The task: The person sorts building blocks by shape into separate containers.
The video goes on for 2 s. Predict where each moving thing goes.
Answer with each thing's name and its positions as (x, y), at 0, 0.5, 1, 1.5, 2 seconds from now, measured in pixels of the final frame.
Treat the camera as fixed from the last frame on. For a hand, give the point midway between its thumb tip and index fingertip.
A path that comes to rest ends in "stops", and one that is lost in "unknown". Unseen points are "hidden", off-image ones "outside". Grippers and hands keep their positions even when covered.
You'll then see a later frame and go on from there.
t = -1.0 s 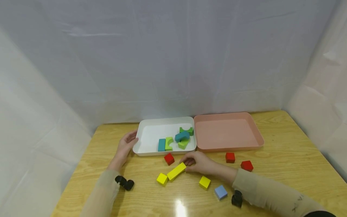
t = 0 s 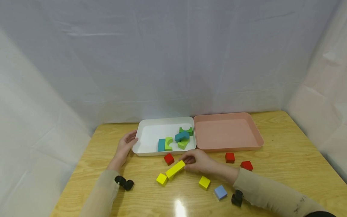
yellow arch block: (176, 169) (174, 164) (174, 155) (173, 147) (173, 138)
right hand: (177, 162) (177, 158) (176, 150) (176, 144) (176, 136)

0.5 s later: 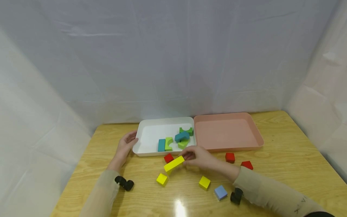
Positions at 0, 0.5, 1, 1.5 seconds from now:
yellow arch block: (174, 164) (174, 155) (173, 147) (173, 139)
right hand: (177, 158) (177, 150) (176, 144) (176, 136)

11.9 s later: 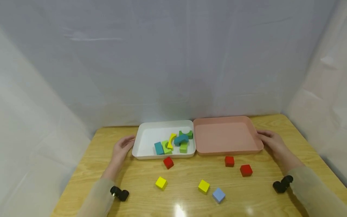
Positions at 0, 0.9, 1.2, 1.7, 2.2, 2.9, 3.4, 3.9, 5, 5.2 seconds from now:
left hand: (131, 137) (130, 145) (130, 148) (134, 154) (142, 160) (154, 167) (158, 170) (161, 176) stops

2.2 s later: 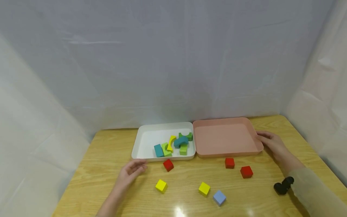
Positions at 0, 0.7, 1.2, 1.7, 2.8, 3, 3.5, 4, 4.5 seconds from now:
yellow cube block: (161, 186) (161, 186) (161, 186) (161, 186) (162, 184) (162, 183) (163, 179) (172, 173) (180, 170)
left hand: (142, 162) (154, 169) (157, 172) (161, 179) (160, 180) (160, 179) (161, 174) (169, 168) (177, 165)

